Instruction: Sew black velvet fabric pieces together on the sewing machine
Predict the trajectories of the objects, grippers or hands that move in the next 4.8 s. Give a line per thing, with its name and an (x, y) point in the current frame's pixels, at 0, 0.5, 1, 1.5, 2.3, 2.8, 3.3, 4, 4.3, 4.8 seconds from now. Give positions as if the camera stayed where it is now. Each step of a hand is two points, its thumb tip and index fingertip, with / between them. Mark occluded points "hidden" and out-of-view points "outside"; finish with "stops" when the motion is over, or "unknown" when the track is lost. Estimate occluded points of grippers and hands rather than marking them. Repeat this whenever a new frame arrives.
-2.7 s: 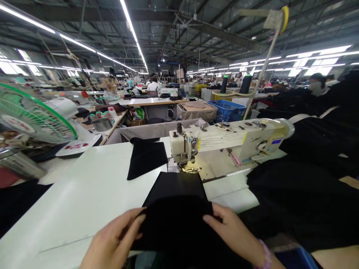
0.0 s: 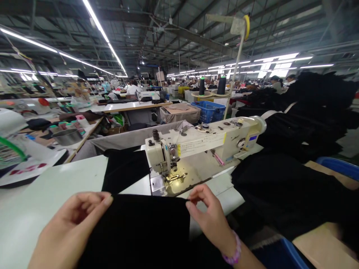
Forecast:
black velvet fabric piece: (140, 232) (146, 237) (148, 232) (143, 216) (139, 178) (133, 175) (119, 174) (123, 174) stops
black velvet fabric piece: hidden hidden hidden hidden hidden hidden (267, 178) (213, 229) (200, 221) (213, 235)
left hand: (115, 195)/(101, 203) (161, 187)/(160, 188) (160, 181)/(160, 179) (169, 236)/(179, 228) (163, 193)/(168, 190) (158, 179)/(160, 172) (143, 179)/(148, 171) (199, 243)/(184, 189) (206, 248)/(175, 190) (149, 190)/(161, 169)
right hand: (189, 205)/(190, 201) (192, 250)/(181, 255) (190, 235)/(182, 242) (189, 235)/(177, 235) (172, 189)/(168, 190) (224, 180)/(223, 174) (258, 192)/(259, 194) (195, 198)/(203, 203) (186, 183)/(193, 188) (170, 180)/(169, 189)

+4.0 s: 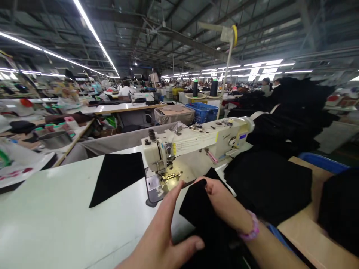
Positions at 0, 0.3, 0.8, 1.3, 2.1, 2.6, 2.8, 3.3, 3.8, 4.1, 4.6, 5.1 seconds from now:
black velvet fabric piece: (205, 217) (193, 211) (205, 219) (160, 213) (139, 166) (160, 237) (159, 216) (162, 224) (158, 232) (157, 234) (158, 224) (135, 234)
left hand: (193, 232)/(178, 183) (199, 235)/(170, 184) (146, 184)/(156, 166) (139, 176)/(133, 182) unknown
right hand: (189, 190)/(196, 196) (180, 178)/(187, 182) (165, 173)/(164, 184) (191, 173)/(171, 177) (247, 161)/(239, 153) (192, 215)/(194, 223) (180, 185)/(181, 189) (184, 188)/(186, 189) (193, 190)/(194, 185) (193, 191)/(196, 185) (189, 183)/(191, 184) (184, 208)/(187, 200)

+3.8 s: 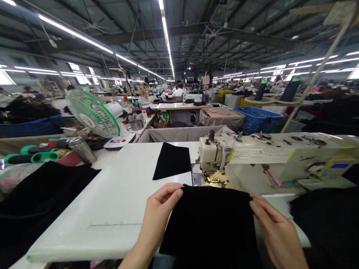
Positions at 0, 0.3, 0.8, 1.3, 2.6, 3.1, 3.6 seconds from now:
black velvet fabric piece: (210, 226) (211, 227) (213, 219) (193, 216) (191, 213) (187, 188) (185, 167)
left hand: (183, 190)/(183, 190) (184, 189)/(180, 189) (180, 190)/(169, 188) (169, 175)/(158, 181) (203, 177)/(203, 174) (201, 222)/(216, 215) (203, 191)/(210, 190)
right hand: (250, 204)/(248, 198) (253, 205)/(254, 200) (251, 195)/(250, 196) (241, 218)/(245, 211) (231, 239)/(220, 237) (222, 218)/(213, 213) (213, 192)/(208, 190)

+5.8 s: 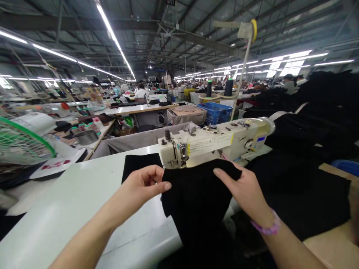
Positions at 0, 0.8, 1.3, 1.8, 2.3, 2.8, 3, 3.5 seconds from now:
black velvet fabric piece: (197, 205) (180, 212) (172, 214) (171, 217) (176, 216) (180, 226) (181, 221) (177, 220)

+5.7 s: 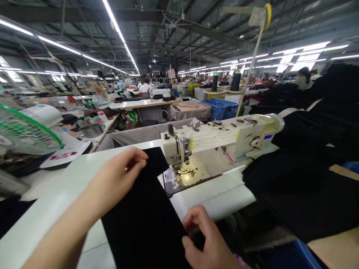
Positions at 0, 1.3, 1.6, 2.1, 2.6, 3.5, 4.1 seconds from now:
black velvet fabric piece: (146, 220) (162, 216) (155, 200) (153, 178) (150, 160) (149, 195) (143, 197)
right hand: (191, 240)/(187, 228) (198, 226)/(186, 228) (196, 221)/(186, 222) (186, 194)/(180, 195) (182, 183)/(178, 180) (144, 202)/(159, 179) (149, 202)/(163, 180)

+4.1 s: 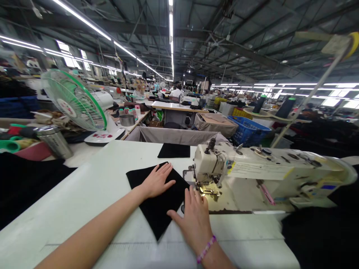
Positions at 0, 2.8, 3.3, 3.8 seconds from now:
black velvet fabric piece: (160, 198) outside outside hidden
left hand: (176, 181)/(175, 168) (158, 240)/(151, 242) (150, 229)/(156, 224) outside/(268, 265)

